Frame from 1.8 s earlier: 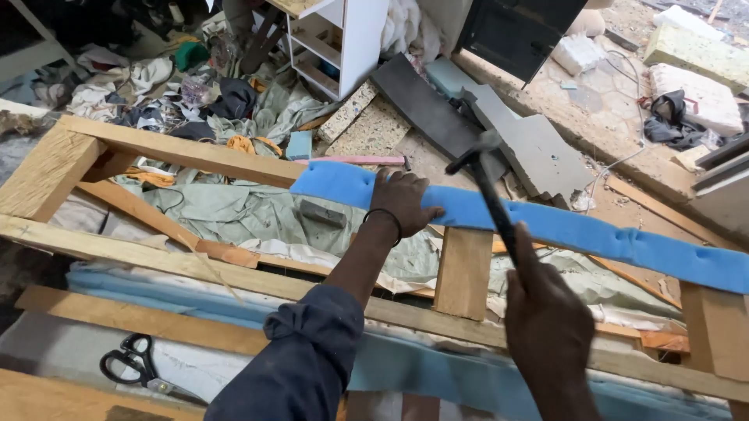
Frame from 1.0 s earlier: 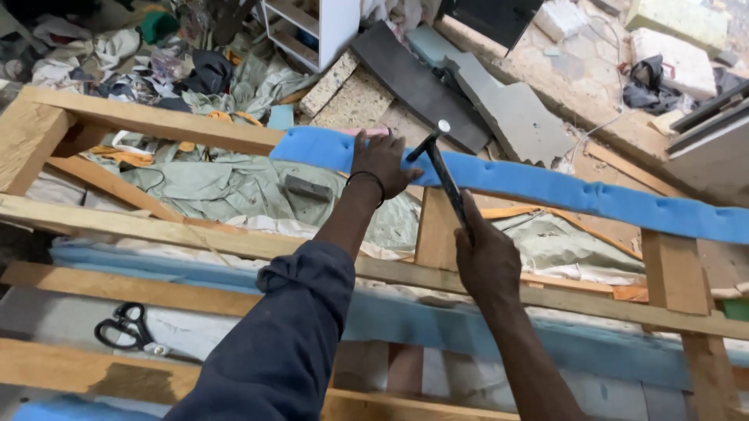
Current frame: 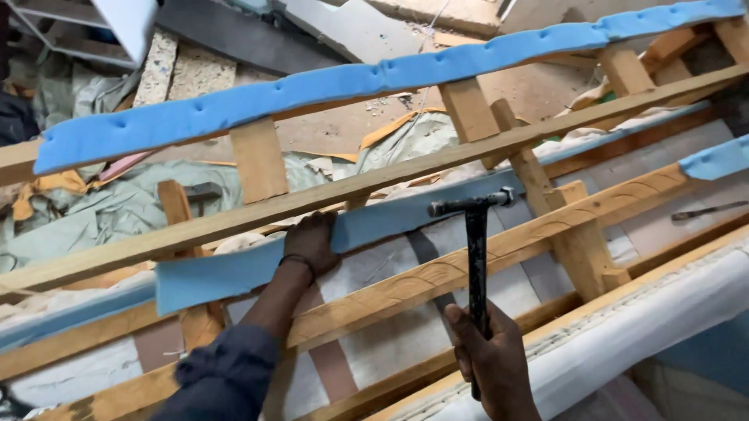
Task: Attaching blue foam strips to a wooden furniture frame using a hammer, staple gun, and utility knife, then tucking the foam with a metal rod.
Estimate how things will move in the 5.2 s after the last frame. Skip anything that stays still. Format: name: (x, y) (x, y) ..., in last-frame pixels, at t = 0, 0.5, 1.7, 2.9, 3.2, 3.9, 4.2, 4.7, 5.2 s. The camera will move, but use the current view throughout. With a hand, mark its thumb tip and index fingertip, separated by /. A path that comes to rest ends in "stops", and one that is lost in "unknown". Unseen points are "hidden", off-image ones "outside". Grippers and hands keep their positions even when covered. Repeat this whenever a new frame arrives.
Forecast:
black metal hammer: (477, 275) (471, 292) outside outside outside (740, 185) (745, 189) (719, 168) (631, 261)
long light blue foam strip: (357, 229) (346, 158) (714, 222) (676, 203) (663, 209) (625, 212) (618, 216) (624, 226) (404, 362)
left hand: (336, 258)/(336, 222) (364, 189)/(327, 207) (736, 222)/(717, 171) (664, 200)/(674, 162) (659, 198)/(666, 163) (649, 196)/(660, 158) (628, 207)/(645, 158) (583, 213)/(589, 160) (494, 274)/(494, 203)
right hand: (448, 308)/(467, 333) (437, 332)/(430, 281) (725, 183)/(712, 183) unknown

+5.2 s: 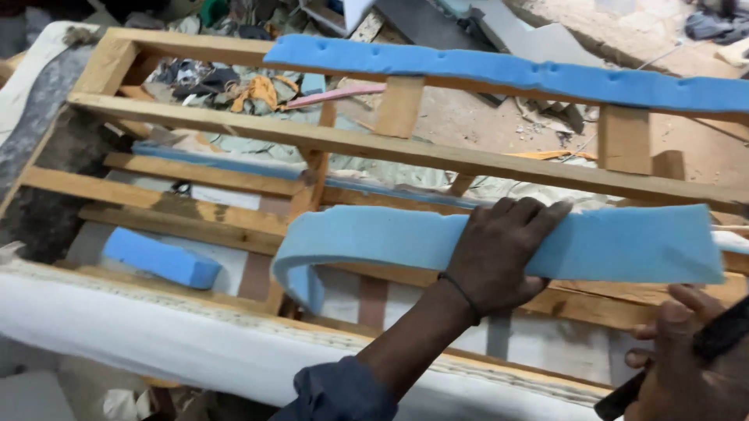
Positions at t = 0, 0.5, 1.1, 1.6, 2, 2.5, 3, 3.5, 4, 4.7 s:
black metal hammer: (716, 337) (619, 306) (411, 187) (251, 162) (198, 130) (230, 142) (241, 154) (296, 135) (318, 150) (282, 89)
long light blue foam strip: (404, 237) (349, 233) (193, 170) (94, 63) (42, 8) (83, 96) (136, 125) (91, 34) (118, 48) (139, 50)
left hand: (541, 277)/(571, 202) (445, 283)/(473, 210) (212, 192)/(231, 110) unknown
right hand: (677, 291)/(687, 285) (581, 268)/(608, 247) (367, 207)/(380, 173) (211, 178)/(227, 168) (160, 137)/(201, 119) (212, 157)/(227, 145) (215, 165)/(230, 162) (268, 143)/(286, 139) (285, 164)/(301, 159) (263, 100)/(287, 98)

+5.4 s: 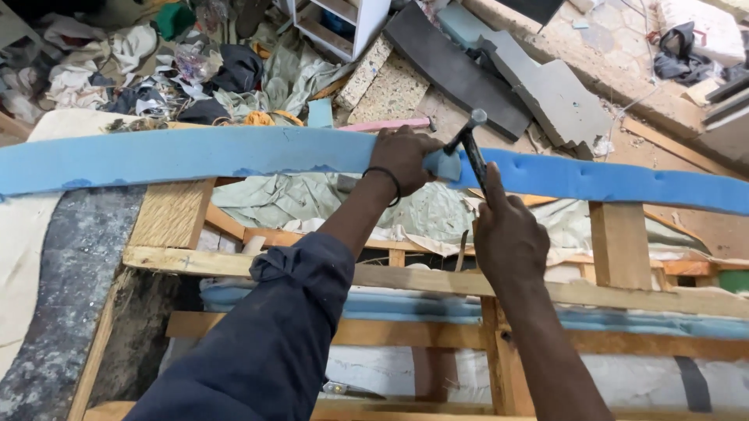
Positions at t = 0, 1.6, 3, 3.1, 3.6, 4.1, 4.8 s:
black metal hammer: (475, 161) (436, 149) (418, 216) (354, 147) (299, 132) (308, 137) (342, 228)
long light blue foam strip: (217, 153) (222, 152) (256, 138) (248, 141) (243, 133) (250, 141) (260, 138)
left hand: (434, 179)/(442, 148) (396, 181)/(386, 150) (305, 167)/(296, 119) (304, 166)/(297, 121) (302, 161)/(295, 129) (301, 166)/(291, 124) (199, 151)/(210, 103)
right hand: (488, 209)/(486, 165) (446, 200)/(456, 139) (378, 246)/(405, 171) (356, 204)/(371, 139) (321, 176)/(316, 132) (313, 190)/(316, 136) (249, 197)/(268, 131)

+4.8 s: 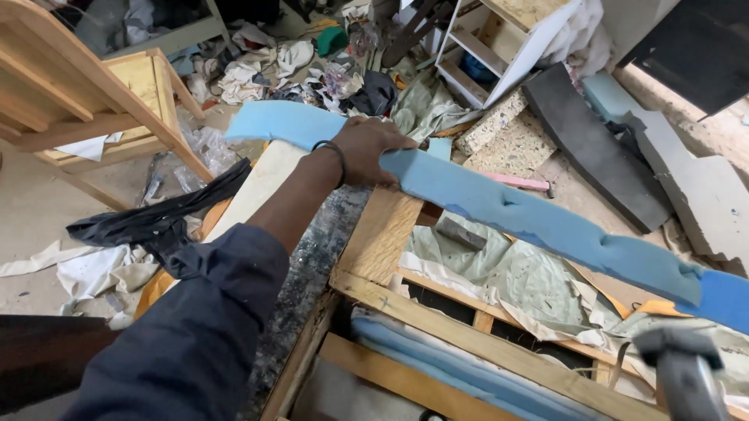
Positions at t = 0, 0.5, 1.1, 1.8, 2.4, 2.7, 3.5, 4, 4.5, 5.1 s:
black metal hammer: (685, 380) (477, 172) (434, 181) (387, 150) (346, 124) (380, 97) (331, 106) (338, 113) (343, 106) (378, 112)
long light blue foam strip: (456, 189) (450, 187) (442, 186) (424, 168) (472, 186) (414, 174) (433, 172) (442, 177) (441, 172) (466, 193)
left hand: (396, 187)/(418, 145) (401, 191)/(415, 154) (407, 192)/(412, 145) (330, 122)/(344, 121) (336, 122)/(341, 118) (324, 122)/(336, 114) (317, 109)/(315, 94) (325, 107)/(321, 110) (312, 98)/(300, 103) (293, 88)/(280, 90)
right hand: (534, 288)/(554, 217) (486, 220)/(497, 162) (448, 224)/(454, 175) unknown

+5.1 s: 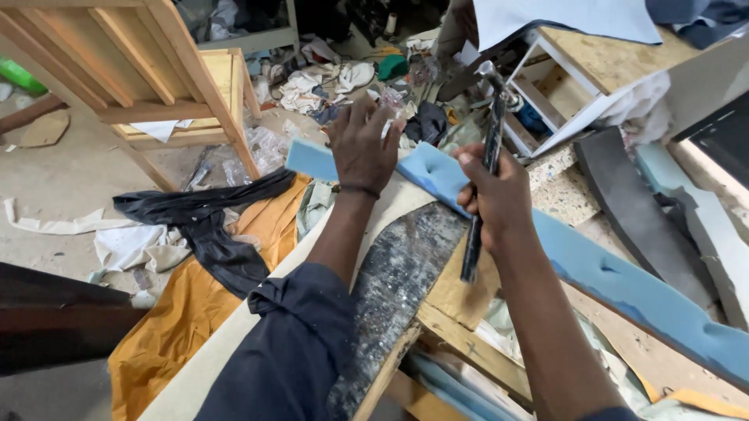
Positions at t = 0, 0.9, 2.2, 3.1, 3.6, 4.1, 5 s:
black metal hammer: (490, 158) (417, 149) outside hidden outside outside outside
long light blue foam strip: (573, 257) (584, 260) outside outside outside outside hidden
left hand: (404, 118)/(387, 116) (386, 146)/(377, 155) outside unknown
right hand: (458, 154)/(460, 152) (411, 165)/(416, 161) outside unknown

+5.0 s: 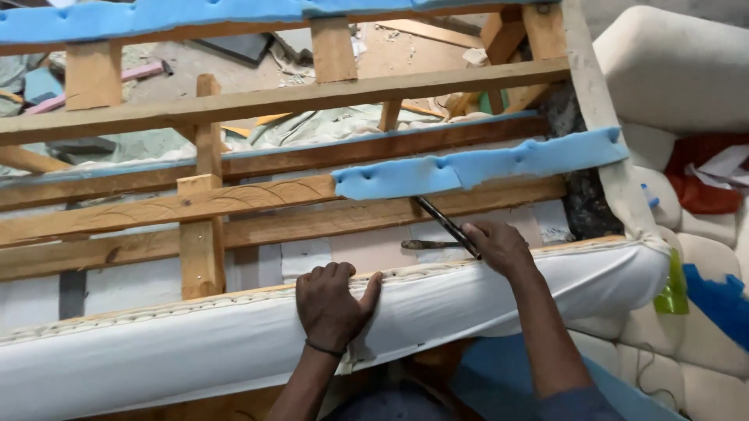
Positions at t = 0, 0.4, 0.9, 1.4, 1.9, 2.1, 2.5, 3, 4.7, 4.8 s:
thin metal hacksaw blade: (439, 244) (439, 244) (472, 231) (566, 333) outside outside (661, 361) outside hidden (327, 230)
large blue foam sheet: (515, 374) (515, 374) (515, 374) (515, 374) (515, 374) (515, 374) outside outside (318, 162) (319, 165)
left hand: (377, 277)/(352, 278) (371, 279)/(350, 279) (365, 273)/(348, 272) (476, 330)/(478, 317) outside outside (637, 406)/(631, 388) (612, 385)/(602, 371) (202, 255)/(221, 245) (200, 254)/(220, 242)
right hand: (466, 229)/(465, 229) (472, 242)/(472, 241) (507, 224)/(501, 222) (572, 318)/(565, 292) outside outside (632, 376)/(642, 375) (620, 405)/(616, 397) unknown

